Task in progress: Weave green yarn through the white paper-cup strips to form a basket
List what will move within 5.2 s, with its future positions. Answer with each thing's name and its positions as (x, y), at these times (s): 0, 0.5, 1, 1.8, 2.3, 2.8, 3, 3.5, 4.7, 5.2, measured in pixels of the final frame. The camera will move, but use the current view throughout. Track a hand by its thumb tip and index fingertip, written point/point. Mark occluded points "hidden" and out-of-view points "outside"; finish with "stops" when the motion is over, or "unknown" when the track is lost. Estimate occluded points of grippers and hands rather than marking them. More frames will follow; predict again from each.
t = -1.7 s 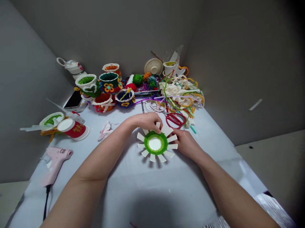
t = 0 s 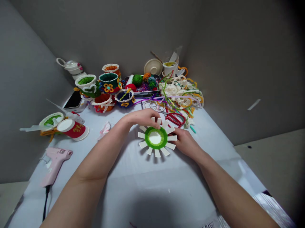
left hand: (159, 128)/(160, 126) (162, 130)/(162, 127) (157, 126)/(155, 125) (156, 122)/(153, 122) (159, 127)/(165, 118) (159, 127)/(159, 127) (156, 124)/(154, 123) (155, 124)/(153, 123) (159, 128)/(157, 127) (158, 127)/(156, 126)
right hand: (170, 138)/(165, 137) (167, 139)/(163, 137) (175, 128)/(175, 130) (172, 136)/(168, 137) (171, 136)/(166, 136) (168, 137)/(164, 137) (173, 131)/(170, 132) (177, 129)/(175, 131) (168, 136)/(167, 139) (175, 127)/(175, 130)

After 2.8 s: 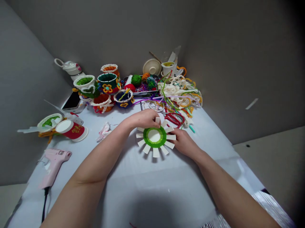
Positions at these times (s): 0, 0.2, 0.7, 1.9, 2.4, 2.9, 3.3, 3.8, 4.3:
left hand: (158, 127)/(158, 127) (155, 124)/(153, 123) (154, 124)/(152, 123) (158, 128)/(156, 128) (157, 127)/(155, 126) (157, 127)/(155, 126) (154, 122)/(152, 122) (152, 126)/(154, 123) (161, 128)/(160, 127)
right hand: (167, 137)/(163, 137) (172, 131)/(170, 132) (176, 129)/(174, 130) (168, 136)/(166, 139) (174, 127)/(174, 130) (175, 128)/(174, 129) (175, 127)/(174, 130) (172, 135)/(166, 134) (171, 137)/(165, 139)

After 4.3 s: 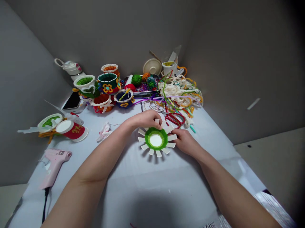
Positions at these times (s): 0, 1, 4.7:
white paper-cup basket with green weaving: (156, 139) (153, 135) (133, 161)
green yarn strand: hidden (171, 130) (171, 148)
left hand: (162, 128)/(161, 128) (157, 124)/(154, 123) (138, 147)/(136, 146)
right hand: (171, 138)/(166, 139) (177, 133)/(176, 134) (138, 80)/(140, 81)

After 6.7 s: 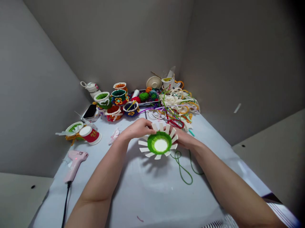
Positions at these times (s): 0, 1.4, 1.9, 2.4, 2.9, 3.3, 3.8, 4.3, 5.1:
green yarn strand: (183, 166) (181, 160) (181, 157) (181, 150) (184, 154) (185, 158) (185, 157) (182, 149) (187, 157)
left hand: (156, 132)/(153, 134) (158, 133)/(158, 131) (157, 134)/(157, 134) (157, 134)/(157, 134) (151, 134)/(155, 133) (158, 135)/(160, 133) (157, 133)/(154, 134) stops
right hand: (166, 123)/(160, 133) (166, 136)/(163, 136) (167, 133)/(167, 135) (168, 129)/(169, 132) (167, 138)/(165, 141) (166, 142)/(163, 143) (167, 138)/(164, 141) (168, 128)/(170, 132) (164, 143)/(162, 144)

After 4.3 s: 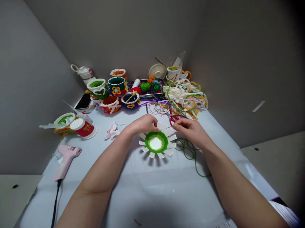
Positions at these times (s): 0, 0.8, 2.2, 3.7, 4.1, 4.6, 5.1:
white paper-cup basket with green weaving: (156, 142) (155, 140) (154, 140) (153, 144) (153, 138) (152, 135) (156, 139)
green yarn strand: (188, 150) (192, 158) (189, 149) (197, 168) (188, 147) (187, 147) (197, 168)
left hand: (158, 130)/(155, 130) (153, 130)/(157, 129) (158, 129)/(155, 130) (156, 135)/(156, 134) (155, 128)/(154, 127) (154, 125)/(152, 125) (153, 130)/(155, 124)
right hand: (173, 126)/(174, 129) (166, 142)/(164, 142) (171, 129)/(173, 133) (167, 141)/(163, 143) (172, 126)/(173, 130) (174, 130)/(174, 134) (168, 140)/(167, 141)

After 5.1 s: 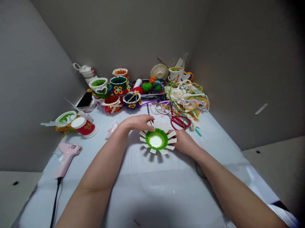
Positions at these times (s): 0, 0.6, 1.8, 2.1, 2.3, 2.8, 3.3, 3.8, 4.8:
white paper-cup basket with green weaving: (157, 139) (153, 143) (153, 133) (155, 131) (158, 136) (157, 142) (155, 141) stops
green yarn strand: (198, 169) (198, 171) (193, 154) (195, 157) (196, 166) (197, 169) (196, 164) (194, 156) (198, 169)
left hand: (154, 130)/(156, 124) (159, 134)/(158, 133) (156, 124)/(152, 125) (155, 123)/(152, 124) (155, 127)/(155, 126) (160, 131)/(157, 131) (160, 131)/(157, 130) (159, 128)/(155, 128) (162, 132)/(164, 127)
right hand: (169, 141)/(168, 142) (168, 140)/(165, 143) (176, 130)/(174, 133) (171, 133)/(169, 136) (170, 137)/(164, 136) (169, 140)/(165, 140) (171, 136)/(165, 135) (175, 129)/(173, 131) (169, 139)/(164, 142)

